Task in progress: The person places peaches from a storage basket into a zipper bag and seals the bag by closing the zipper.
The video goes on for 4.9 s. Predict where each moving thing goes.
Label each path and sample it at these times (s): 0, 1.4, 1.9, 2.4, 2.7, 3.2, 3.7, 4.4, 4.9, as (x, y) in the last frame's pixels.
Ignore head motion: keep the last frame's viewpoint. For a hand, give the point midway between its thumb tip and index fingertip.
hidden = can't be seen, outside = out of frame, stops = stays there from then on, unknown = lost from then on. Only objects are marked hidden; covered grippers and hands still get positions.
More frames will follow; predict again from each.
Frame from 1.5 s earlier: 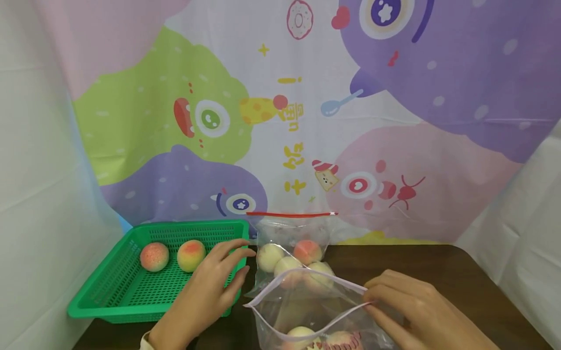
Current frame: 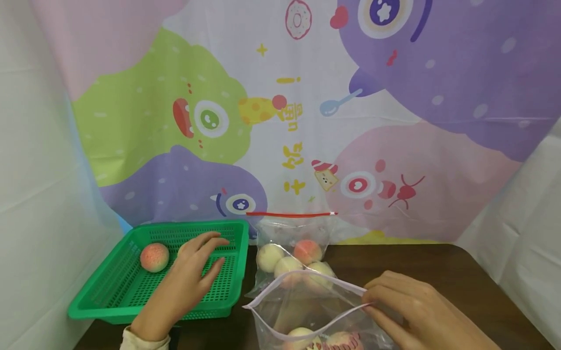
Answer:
left hand: (228, 248) (212, 242) (211, 233) (210, 232) (210, 234) (208, 237) (203, 238) (205, 249) (206, 255)
right hand: (354, 303) (354, 307) (353, 307) (353, 309) (355, 311) (357, 311) (360, 309) (363, 310) (366, 311)

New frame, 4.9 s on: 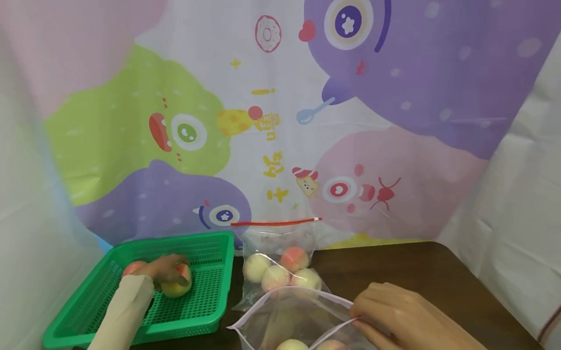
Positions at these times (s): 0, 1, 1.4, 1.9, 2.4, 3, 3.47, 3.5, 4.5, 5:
yellow and red peach: (176, 280) (179, 273) (186, 265) (197, 267) (200, 267) (198, 273) (194, 276) (193, 276) (205, 285) (215, 295)
left hand: (191, 268) (194, 264) (199, 260) (209, 265) (210, 264) (208, 269) (205, 271) (205, 271) (216, 281) (230, 290)

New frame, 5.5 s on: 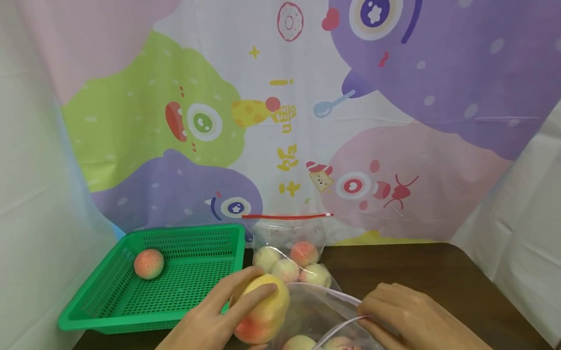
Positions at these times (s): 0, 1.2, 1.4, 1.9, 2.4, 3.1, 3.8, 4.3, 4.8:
yellow and red peach: (261, 309) (283, 336) (284, 338) (293, 341) (288, 341) stops
clear bag with lilac zipper: (311, 321) (318, 327) (319, 328) (320, 327) (315, 321) (311, 315) (305, 316) (298, 313) (295, 309)
left hand: (274, 309) (296, 340) (296, 341) (292, 339) (286, 332) (287, 312) (261, 308) (256, 309) (236, 283)

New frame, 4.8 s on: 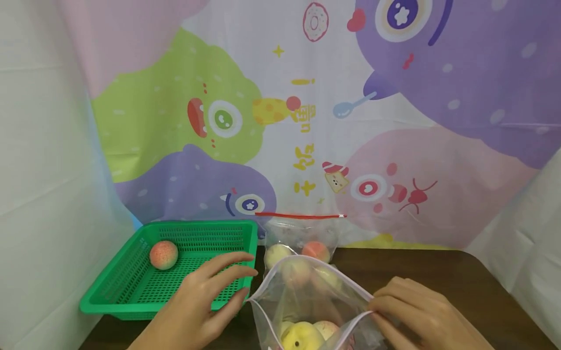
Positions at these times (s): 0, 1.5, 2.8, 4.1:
left hand: (255, 278) (223, 247) (186, 253) (188, 246)

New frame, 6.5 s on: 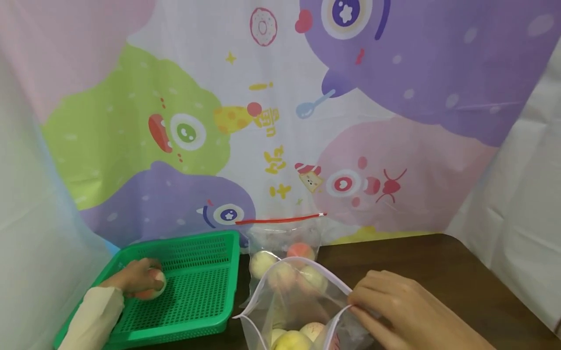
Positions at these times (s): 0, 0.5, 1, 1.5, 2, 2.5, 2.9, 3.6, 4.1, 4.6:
pink speckled peach: (150, 283) (167, 270) (170, 276) (173, 280) (186, 285) (198, 284) (210, 288) (209, 295) (200, 284) (204, 282)
clear bag with lilac zipper: (299, 308) (299, 310) (304, 312) (305, 314) (304, 315) (302, 314) (315, 308) stops
left hand: (167, 270) (182, 262) (186, 266) (189, 270) (201, 277) (212, 276) (223, 278) (220, 286) (211, 277) (214, 276)
right hand: (341, 305) (342, 307) (344, 308) (344, 310) (345, 310) (348, 305) (368, 296) (369, 296) (365, 296) (363, 297)

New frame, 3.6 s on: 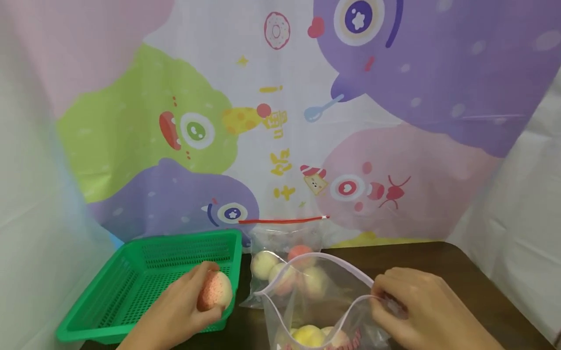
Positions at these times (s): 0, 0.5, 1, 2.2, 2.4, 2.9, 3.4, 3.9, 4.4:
pink speckled peach: (213, 292) (206, 280) (211, 279) (247, 311) (259, 309) (284, 309) (299, 316) (293, 327) (309, 334)
left hand: (223, 283) (216, 274) (219, 272) (247, 307) (260, 310) (290, 303) (301, 313) (303, 324) (297, 313)
right hand: (373, 298) (369, 298) (367, 299) (363, 302) (363, 303) (362, 306) stops

